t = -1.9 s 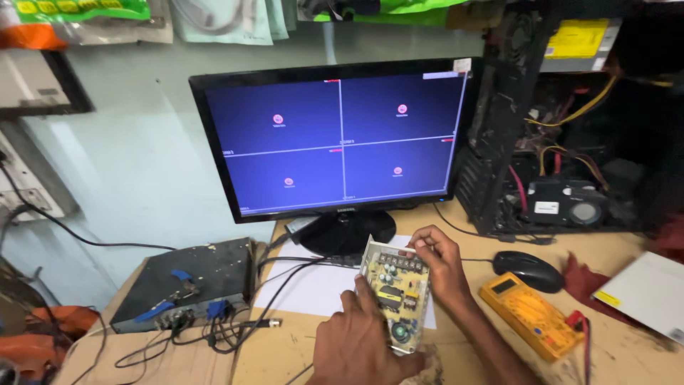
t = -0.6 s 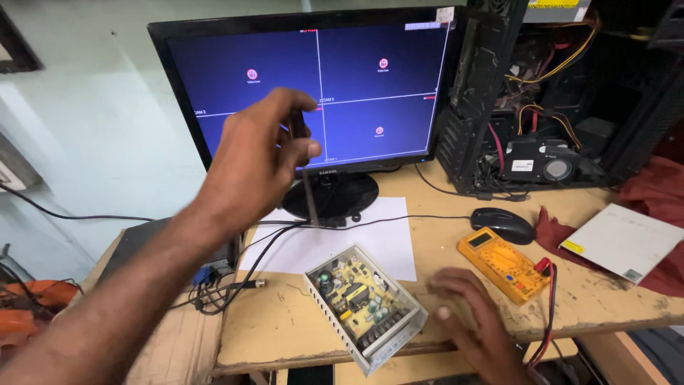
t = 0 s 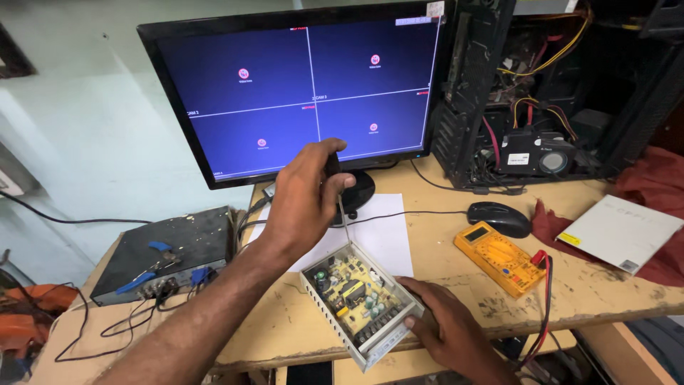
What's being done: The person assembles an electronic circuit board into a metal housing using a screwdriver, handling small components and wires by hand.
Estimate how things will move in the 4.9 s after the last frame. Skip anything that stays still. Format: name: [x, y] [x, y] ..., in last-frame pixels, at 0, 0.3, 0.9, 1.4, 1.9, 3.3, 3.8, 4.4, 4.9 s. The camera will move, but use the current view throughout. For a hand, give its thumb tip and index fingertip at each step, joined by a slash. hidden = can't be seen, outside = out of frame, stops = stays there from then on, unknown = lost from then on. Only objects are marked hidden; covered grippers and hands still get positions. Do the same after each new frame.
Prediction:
long screwdriver with dark handle: [340, 201] [339, 201] [341, 201] [354, 201] [352, 202] [348, 192] [343, 196] [349, 194] [360, 199]
left hand: [351, 176]/[341, 143] [352, 176]/[343, 145] [352, 176]/[343, 146] [372, 158]/[378, 143] [357, 185]/[372, 167] [364, 171]/[355, 157] [352, 187]/[358, 175] [360, 164]/[360, 153] [373, 192]/[372, 177]

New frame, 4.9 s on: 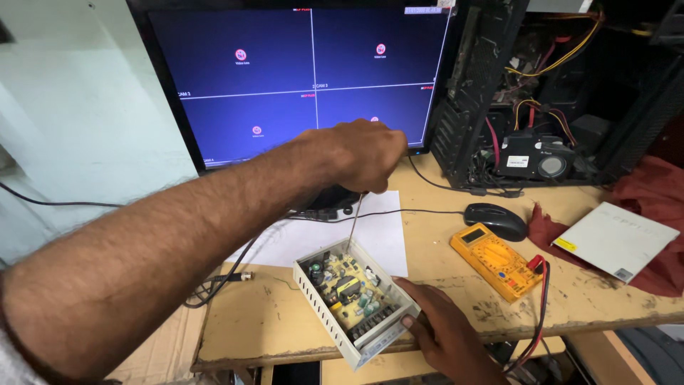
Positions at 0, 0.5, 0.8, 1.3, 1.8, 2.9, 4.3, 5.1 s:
metal power supply housing with yellow circuit board: [356, 302] [354, 304] [352, 305] [355, 305] [357, 306] [355, 305] [378, 253] [432, 279]
long screwdriver with dark handle: [361, 196] [316, 182] [251, 210] [293, 210] [295, 219] [274, 225] hidden hidden
left hand: [376, 188]/[374, 173] [319, 175]/[292, 175] [251, 227]/[242, 220] [301, 186]/[304, 185] [304, 198]/[286, 201] [278, 217]/[263, 219] [360, 203]/[364, 196] [365, 211]/[367, 199]
right hand: [409, 319]/[399, 280] [407, 318]/[400, 281] [406, 318]/[399, 281] [406, 323]/[397, 279] [411, 320]/[399, 279] [407, 317]/[397, 280] [413, 253]/[417, 223] [477, 268]/[464, 260]

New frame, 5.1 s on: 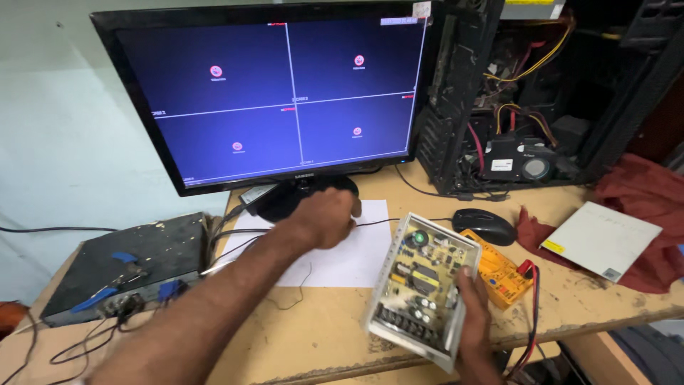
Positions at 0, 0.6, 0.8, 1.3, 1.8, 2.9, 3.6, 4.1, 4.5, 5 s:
metal power supply housing with yellow circuit board: [423, 289] [459, 330] [455, 328] [430, 322] [441, 315] [412, 313] [403, 319] [391, 316] [374, 315] [383, 313]
long screwdriver with dark handle: hidden [341, 234] [341, 236] [320, 246] hidden hidden hidden hidden hidden hidden
left hand: [354, 223]/[355, 210] [398, 214]/[399, 213] [394, 215]/[395, 215] [377, 227]/[380, 220] [374, 220]/[377, 219] [360, 325]/[380, 318] [360, 346]/[370, 343] [350, 335]/[355, 332] [332, 319]/[336, 320] [346, 316]/[351, 310]
right hand: [468, 275]/[454, 268] [493, 317]/[493, 295] [488, 318]/[486, 295] [470, 293]/[458, 284] [490, 302]/[478, 291] [457, 286]/[433, 276] [448, 293]/[426, 276] [435, 283]/[419, 272] [407, 268]/[407, 254] [367, 316]/[363, 299]

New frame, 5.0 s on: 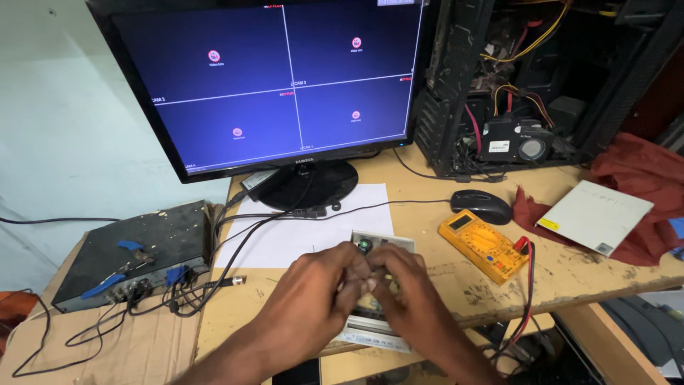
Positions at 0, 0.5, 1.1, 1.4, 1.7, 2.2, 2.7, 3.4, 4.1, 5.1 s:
long screwdriver with dark handle: hidden hidden [277, 231] [288, 231] [292, 218] [290, 214] [287, 207] [290, 210] [293, 210] [283, 212]
small silver screw: hidden hidden [416, 267] [454, 282] [476, 300] [462, 298] [433, 286] [438, 278] [396, 290] hidden
left hand: [354, 283]/[358, 278] [357, 276]/[351, 276] [270, 193]/[271, 171] [264, 196]/[269, 166] [273, 190]/[270, 155] [282, 172]/[267, 152] [280, 174]/[265, 154] [281, 177]/[265, 157] [285, 177]/[269, 164] [275, 182]/[256, 169]
right hand: [373, 286]/[369, 270] [367, 290]/[366, 276] [415, 272]/[414, 265] [454, 286]/[452, 279] [470, 298]/[472, 290] [457, 296]/[461, 288] [433, 287]/[432, 277] [434, 282]/[432, 273] [401, 291]/[396, 281] [359, 279]/[359, 288]

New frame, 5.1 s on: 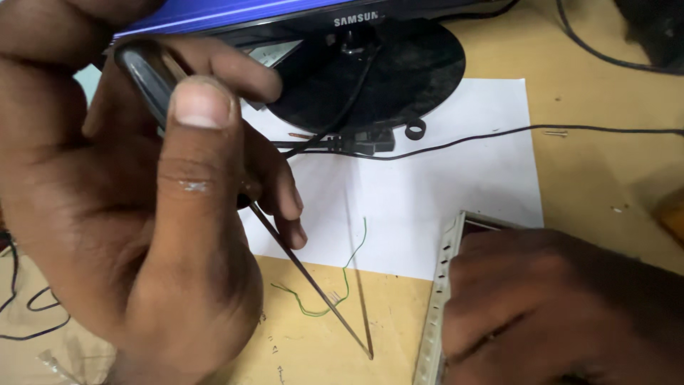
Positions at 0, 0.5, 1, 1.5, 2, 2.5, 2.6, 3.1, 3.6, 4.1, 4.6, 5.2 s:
long screwdriver with dark handle: [254, 207] [242, 204] [241, 202] [253, 205] [182, 212] [202, 171] [206, 164] [215, 158] [154, 244] [223, 279] [283, 309] [283, 309]
small silver screw: hidden hidden hidden hidden [484, 375] [516, 243] [519, 232] [513, 225] [514, 220] [509, 227] [519, 245] [501, 266]
left hand: [209, 101]/[130, 37] [201, 93]/[135, 28] [205, 78]/[129, 12] [179, 87]/[113, 14] [152, 77]/[121, 22] [122, 89]/[119, 47] [118, 90]/[121, 51] [77, 103]/[103, 69] [61, 112]/[93, 81] [398, 260]/[399, 254] [497, 274]/[534, 242] [506, 291]/[526, 257]
right hand: outside outside/[466, 375] [467, 372]/[460, 358] outside/[482, 361] [495, 376]/[500, 377] [527, 249]/[509, 262] [533, 234]/[510, 248] [529, 227]/[500, 234] [527, 226]/[497, 228] [524, 232]/[497, 239] [512, 242]/[496, 253] [494, 267]/[500, 269]

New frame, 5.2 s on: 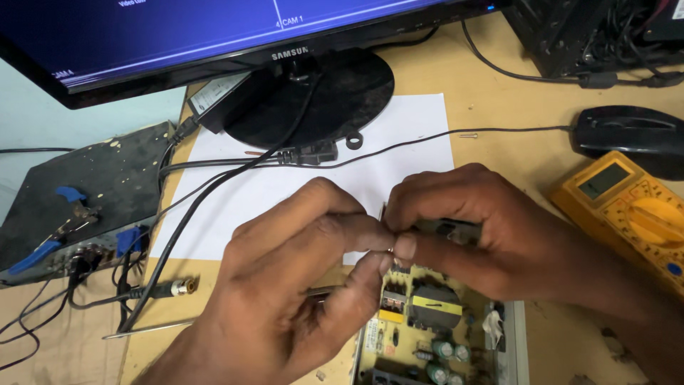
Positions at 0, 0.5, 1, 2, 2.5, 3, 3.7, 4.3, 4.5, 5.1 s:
metal power supply housing with yellow circuit board: [440, 311] [440, 311] [438, 314] [431, 318] [421, 313] [420, 310] [416, 308] stops
left hand: [381, 264]/[387, 236] [374, 310]/[370, 300] [379, 374]/[390, 340] outside/[376, 373] outside/[362, 364] outside/[371, 346] [350, 364]/[333, 370] [356, 367]/[369, 333] [346, 371]/[356, 340] [304, 348]/[357, 309]
right hand: [396, 255]/[404, 258] [398, 242]/[393, 248] [410, 201]/[388, 211] [412, 192]/[390, 206] [410, 185]/[384, 203] [409, 185]/[383, 201] [412, 189]/[388, 202] [414, 189]/[387, 201] [412, 190]/[385, 201] [403, 197]/[381, 204]

